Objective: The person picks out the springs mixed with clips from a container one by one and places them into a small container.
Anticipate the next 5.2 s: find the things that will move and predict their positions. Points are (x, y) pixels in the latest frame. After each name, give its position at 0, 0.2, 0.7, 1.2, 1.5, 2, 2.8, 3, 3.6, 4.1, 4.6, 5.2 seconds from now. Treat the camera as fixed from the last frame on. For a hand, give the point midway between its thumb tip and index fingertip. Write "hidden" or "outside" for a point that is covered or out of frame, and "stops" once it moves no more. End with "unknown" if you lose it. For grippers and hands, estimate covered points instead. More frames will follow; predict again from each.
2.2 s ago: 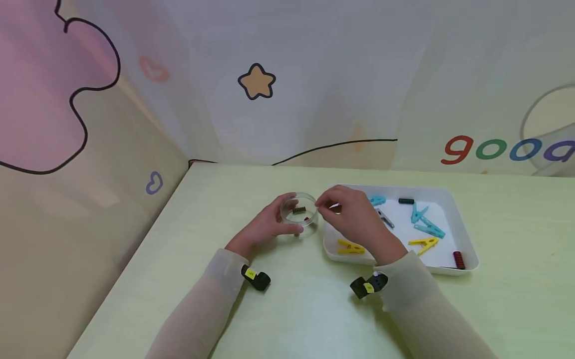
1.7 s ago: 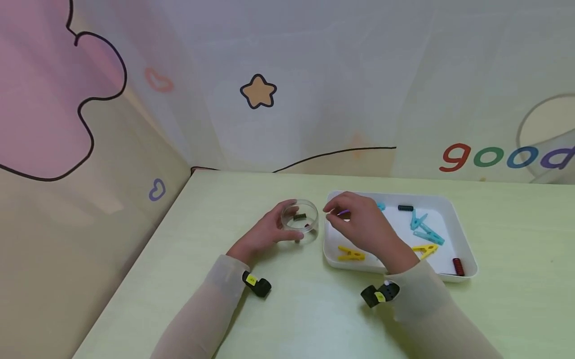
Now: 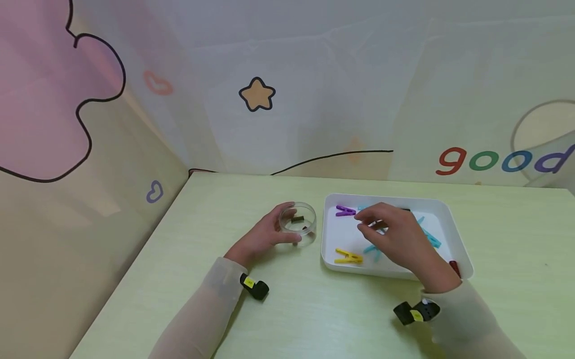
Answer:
right hand: (356, 221) (357, 222) (360, 227) (364, 233) (365, 235) (367, 240) (370, 247) (371, 250) (371, 255) (370, 257) (372, 260) (379, 263)

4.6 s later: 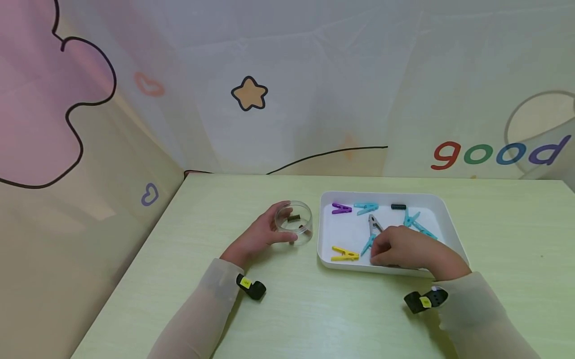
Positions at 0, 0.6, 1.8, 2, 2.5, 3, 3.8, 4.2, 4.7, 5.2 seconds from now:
right hand: (368, 257) (375, 260) (391, 261) (392, 260) (390, 255) (385, 248) (380, 240) (377, 235) (372, 226) (369, 221)

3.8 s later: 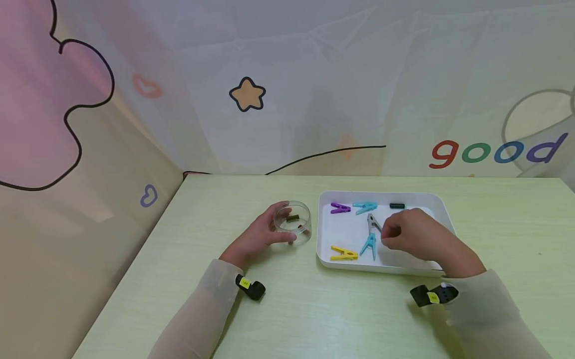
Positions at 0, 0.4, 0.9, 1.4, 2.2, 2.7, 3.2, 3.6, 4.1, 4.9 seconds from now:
olive-brown coil spring: hidden hidden (391, 222) (387, 220) (378, 216) (370, 213) (364, 210) (357, 208) (350, 205) (342, 203)
right hand: (379, 239) (376, 234) (371, 225) (368, 221) (359, 216) (352, 214) (346, 211) (340, 208) (335, 204) (326, 202)

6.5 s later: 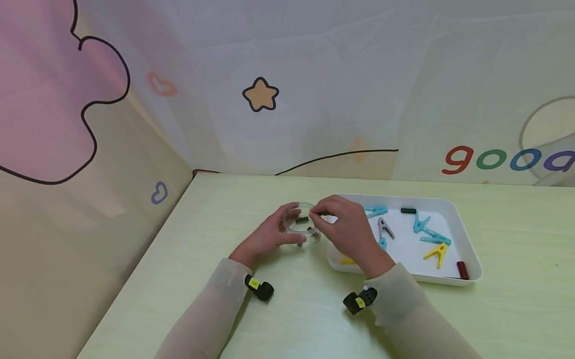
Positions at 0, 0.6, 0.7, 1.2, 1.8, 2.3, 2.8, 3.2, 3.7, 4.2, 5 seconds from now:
olive-brown coil spring: (324, 213) (320, 217) (319, 218) hidden hidden hidden hidden hidden hidden (313, 222) (310, 223)
right hand: (313, 212) (309, 216) (308, 217) (308, 220) (308, 221) (308, 223) (308, 223) (308, 223) (308, 223) (308, 222) (311, 219)

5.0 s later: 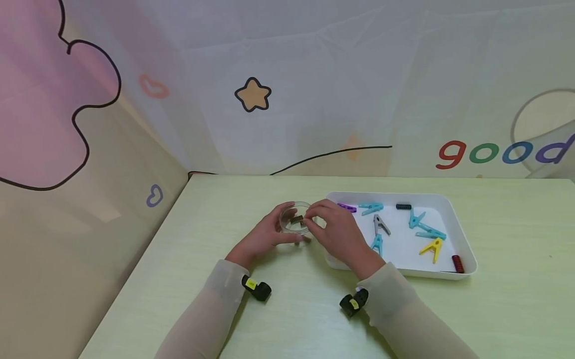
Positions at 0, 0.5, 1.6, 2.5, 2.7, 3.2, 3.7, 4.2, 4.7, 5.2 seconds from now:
right hand: (307, 218) (312, 216) (330, 202) (353, 191) (357, 190) (363, 188) (372, 189) (380, 195) (384, 200) (388, 204)

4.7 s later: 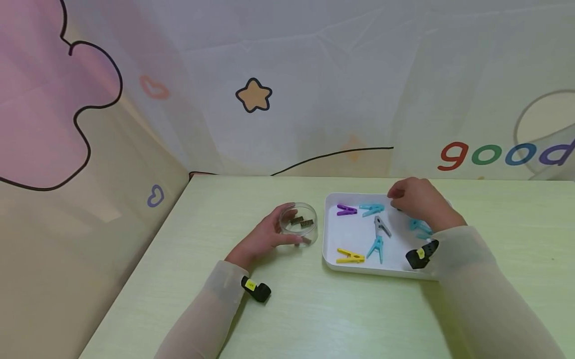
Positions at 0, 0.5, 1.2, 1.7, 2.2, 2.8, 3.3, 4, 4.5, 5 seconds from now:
dark green coil spring: hidden hidden (398, 208) (395, 208) (394, 205) (391, 200) (387, 197) (374, 197) (361, 200) (349, 204)
right hand: (385, 201) (390, 206) (392, 208) (388, 210) (387, 208) (382, 203) (378, 200) (365, 199) (354, 201) (344, 204)

